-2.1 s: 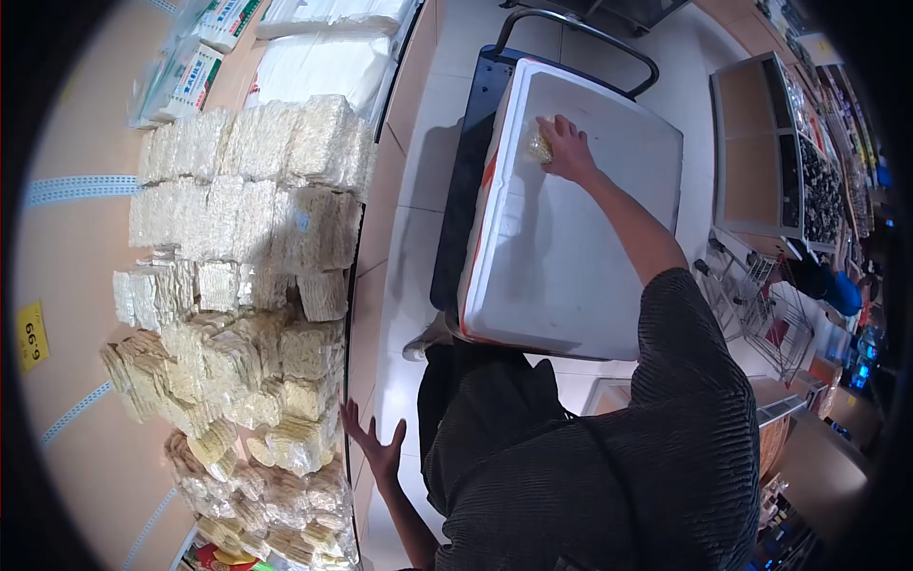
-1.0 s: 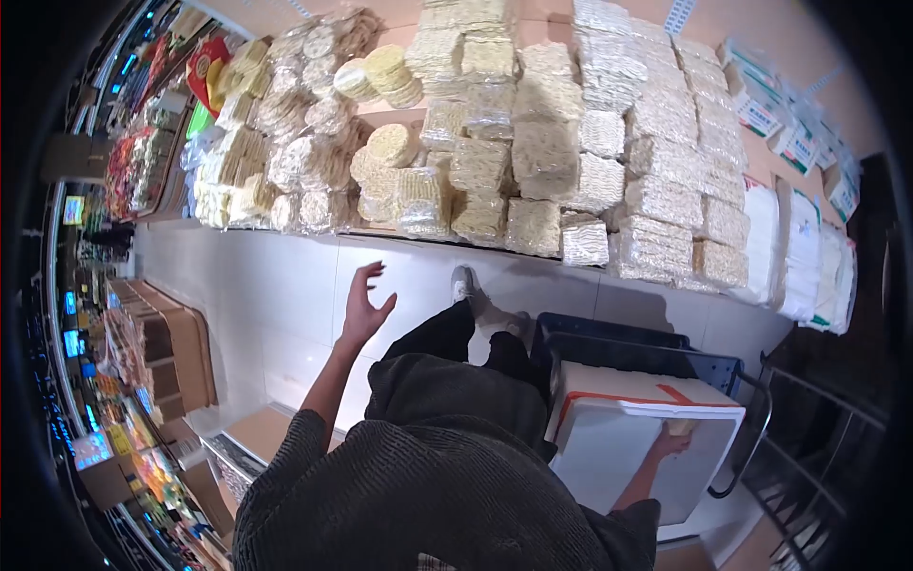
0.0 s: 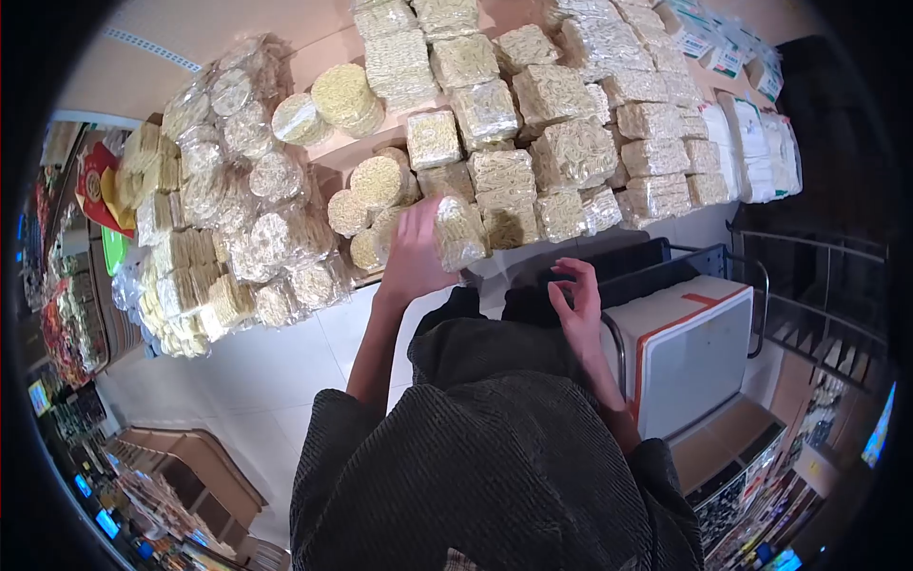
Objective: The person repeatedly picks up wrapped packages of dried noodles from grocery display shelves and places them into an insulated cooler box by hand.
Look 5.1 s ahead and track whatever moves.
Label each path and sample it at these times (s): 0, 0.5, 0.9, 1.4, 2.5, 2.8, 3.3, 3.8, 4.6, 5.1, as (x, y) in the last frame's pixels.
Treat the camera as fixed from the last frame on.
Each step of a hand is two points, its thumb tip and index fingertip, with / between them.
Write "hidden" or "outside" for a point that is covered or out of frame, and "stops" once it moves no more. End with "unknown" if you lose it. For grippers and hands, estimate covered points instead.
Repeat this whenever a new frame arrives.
wrapped square yellow noodle pack: (458, 233) (503, 281) (673, 338) (704, 345) (682, 329) (689, 324) stops
wrapped round noodle pack: (391, 228) (391, 228) (391, 228) (391, 228) (391, 228) (391, 228) (398, 231) (382, 257) (593, 329) (692, 357)
left hand: (457, 268)/(442, 192) (467, 274)/(441, 203) (614, 364)/(643, 265) (520, 327)/(509, 270) (481, 330)/(468, 308) (416, 266)/(397, 252) (420, 237)/(363, 219) (401, 275)/(336, 243) (594, 367)/(643, 296) (580, 309)/(592, 266)
right hand: (549, 288)/(562, 260) (563, 289)/(539, 248) (681, 355)/(683, 309) (690, 346)/(715, 353) (665, 332)/(681, 323) (674, 331)/(681, 329) (640, 300)/(658, 297) (469, 271)/(490, 232) (587, 351)/(606, 294) (699, 358)/(708, 359)

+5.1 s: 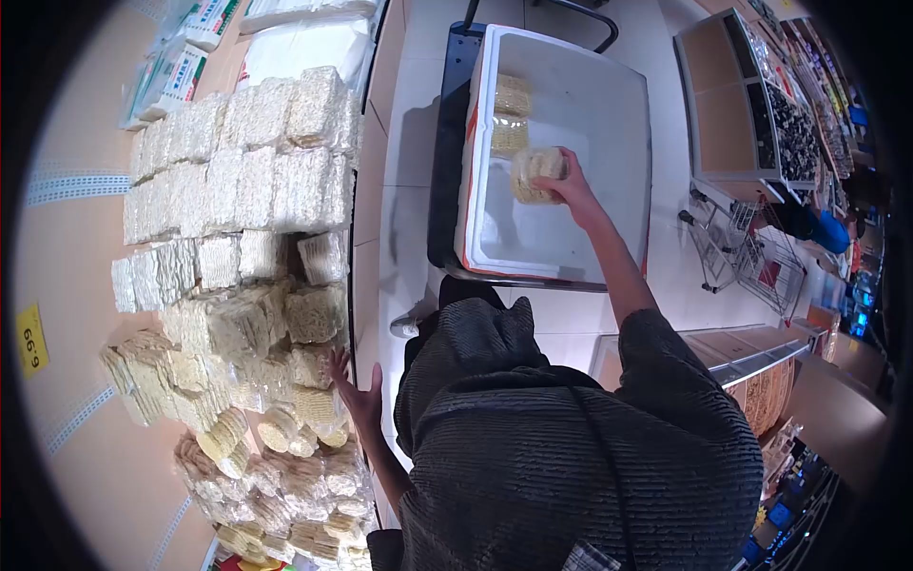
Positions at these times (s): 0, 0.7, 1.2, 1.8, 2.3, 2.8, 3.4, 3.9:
wrapped round noodle pack: (538, 174) (497, 171) (514, 172) hidden hidden hidden hidden hidden
wrapped pale yellow noodle block: (341, 528) (341, 528) (341, 528) (341, 528) (341, 528) (341, 528) (341, 527) (356, 545)
left hand: (377, 366)/(332, 350) (405, 405)/(370, 406) (388, 435)/(368, 445) (301, 508)/(322, 499) (320, 525)/(345, 533) (340, 533)/(349, 520) (345, 535)/(355, 523) (364, 554)/(368, 539)
right hand: (531, 181)/(553, 149) (490, 191)/(498, 152) (491, 182)/(510, 150) (441, 209)/(455, 186) (346, 313)/(347, 284) (317, 330)/(314, 304) (339, 319)/(338, 298) (332, 338)/(328, 321)

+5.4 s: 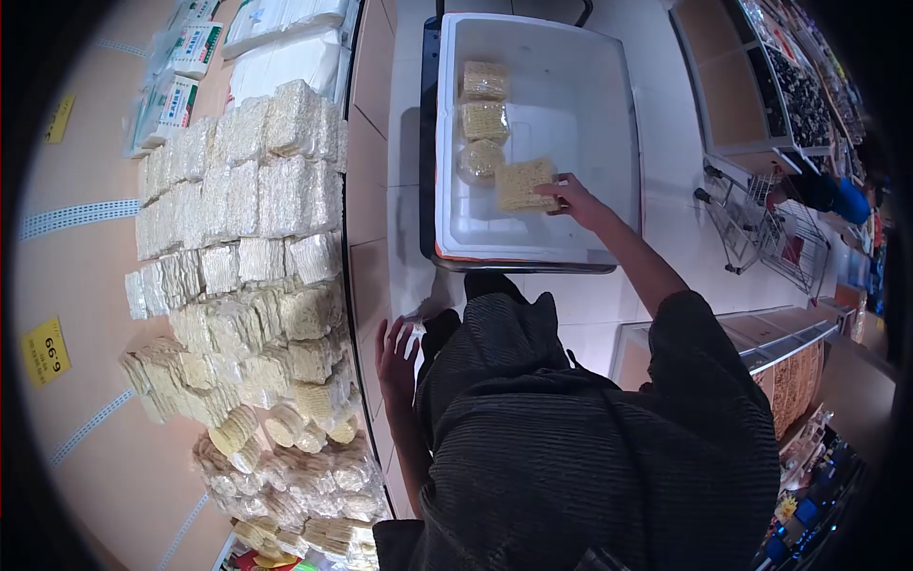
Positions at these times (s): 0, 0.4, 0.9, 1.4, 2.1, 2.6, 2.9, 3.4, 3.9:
wrapped pale yellow noodle block: (525, 186) (485, 207) (491, 211) (482, 210) stops
wrapped beige wavy noodle pack: (250, 325) (250, 325) (250, 325) (250, 325) (236, 325) (234, 329) (231, 331) (318, 282) (533, 126)
left hand: (385, 345)/(385, 321) (395, 371)/(389, 349) (389, 386)/(383, 366) (333, 435)/(326, 425) (317, 435)/(313, 429) (324, 435)/(321, 426) (326, 435)/(322, 426) (320, 429)/(316, 417) (335, 418)/(326, 411)
right hand: (538, 189)/(545, 183) (499, 208)/(500, 203) (504, 214)/(502, 207) (487, 179)/(499, 166) (245, 362)/(207, 334) (239, 359)/(203, 333) (231, 364)/(202, 324) (310, 300)/(308, 271) (551, 118)/(540, 117)

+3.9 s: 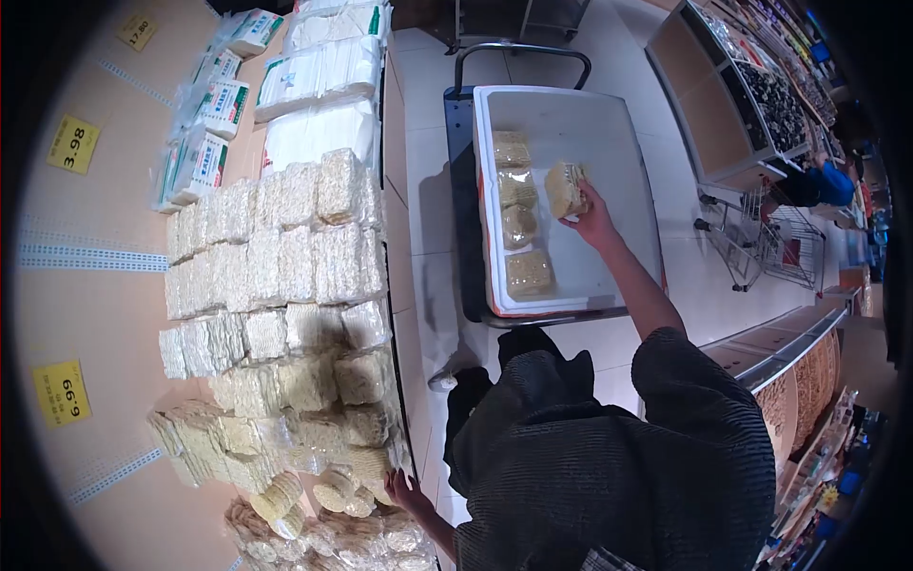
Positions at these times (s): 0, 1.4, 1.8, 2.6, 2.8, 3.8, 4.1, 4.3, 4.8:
wrapped beige wavy noodle pack: (566, 190) (549, 154) stops
wrapped beige square noodle pack: (257, 390) (257, 390) (257, 390) (251, 401) (251, 408) (411, 256) (574, 177) (587, 178) (552, 183)
left hand: (396, 478)/(385, 473) (473, 469)/(457, 468) (411, 460)/(400, 455) (344, 488)/(339, 480) (316, 476)/(309, 464) (428, 282)/(378, 265) (478, 233)/(474, 201) (443, 274)/(442, 254) (413, 345)/(413, 330)
right hand: (585, 182)/(571, 181) (556, 168)/(586, 156) (490, 253)/(511, 227) (263, 417)/(235, 378) (256, 421)/(235, 376) (426, 295)/(422, 225) (579, 185)/(588, 175) (575, 184)/(606, 172) (541, 195)/(570, 175)

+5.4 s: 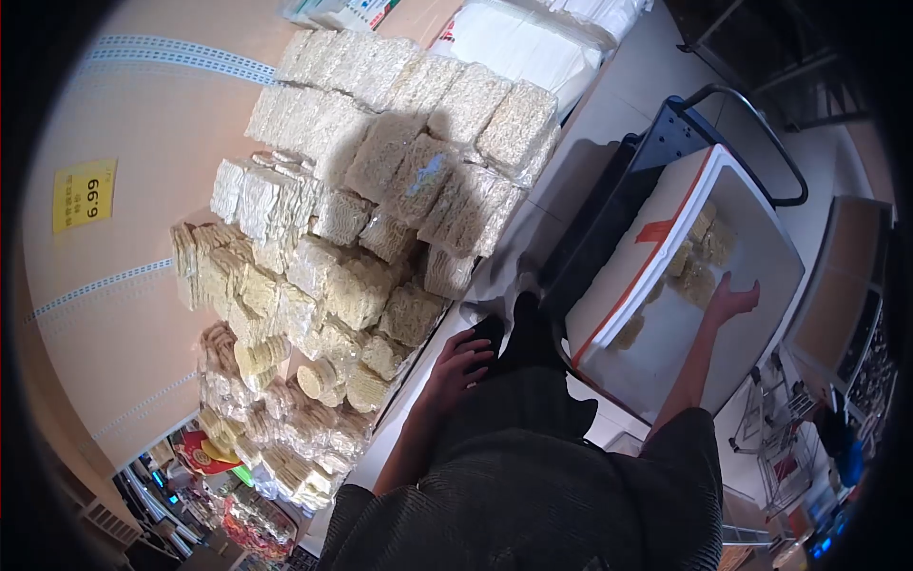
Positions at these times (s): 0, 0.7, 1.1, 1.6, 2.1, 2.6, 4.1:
wrapped oblong cream noodle pack: (519, 126) (519, 126) (519, 126) (519, 126) (511, 136) (518, 138) (743, 269)
left hand: (471, 355)/(472, 333) (397, 373)/(399, 351) (397, 382)/(396, 360) (398, 375)/(399, 354) (408, 368)/(410, 347) (409, 369)/(412, 348) (449, 345)/(458, 327)
right hand: (726, 269)/(757, 283) (440, 147)/(432, 94) (476, 157)/(418, 114) (462, 154)/(412, 104) (496, 143)/(501, 83) (538, 168)/(506, 103) (730, 292)/(771, 274)

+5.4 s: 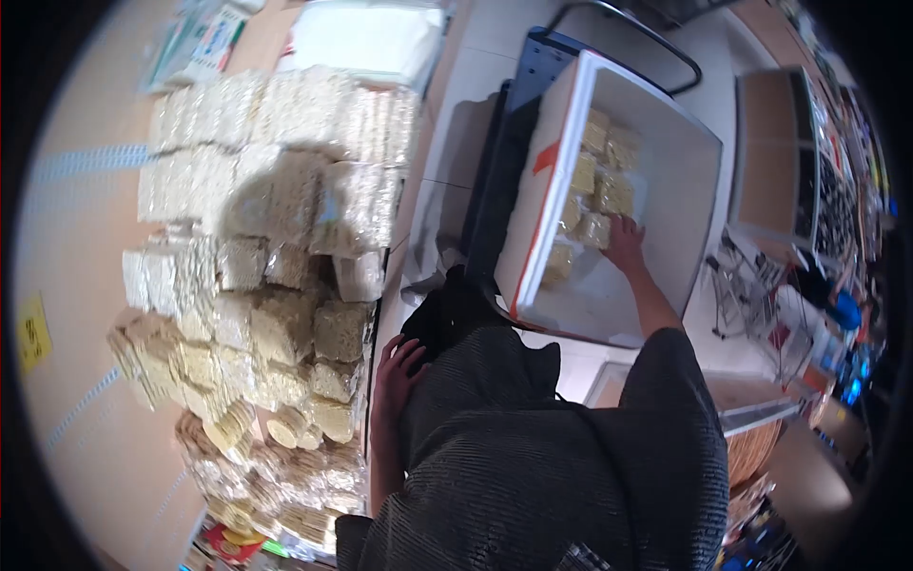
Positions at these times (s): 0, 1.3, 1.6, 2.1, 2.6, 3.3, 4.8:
wrapped yellow curly noodle pack: (282, 325) (281, 323) (283, 325) (306, 344) (608, 282) (612, 284) (584, 265)
left hand: (399, 353)/(400, 336) (296, 365)/(249, 366) (297, 369)/(249, 364) (324, 395)/(261, 391) (404, 395)/(354, 370) (449, 387)/(416, 365) (468, 396)/(458, 380)
right hand: (601, 247)/(614, 214) (272, 343)/(292, 284) (274, 344)/(288, 299) (302, 369)/(307, 323) (627, 308)/(649, 266) (620, 291)/(638, 252) (600, 266)/(598, 252)

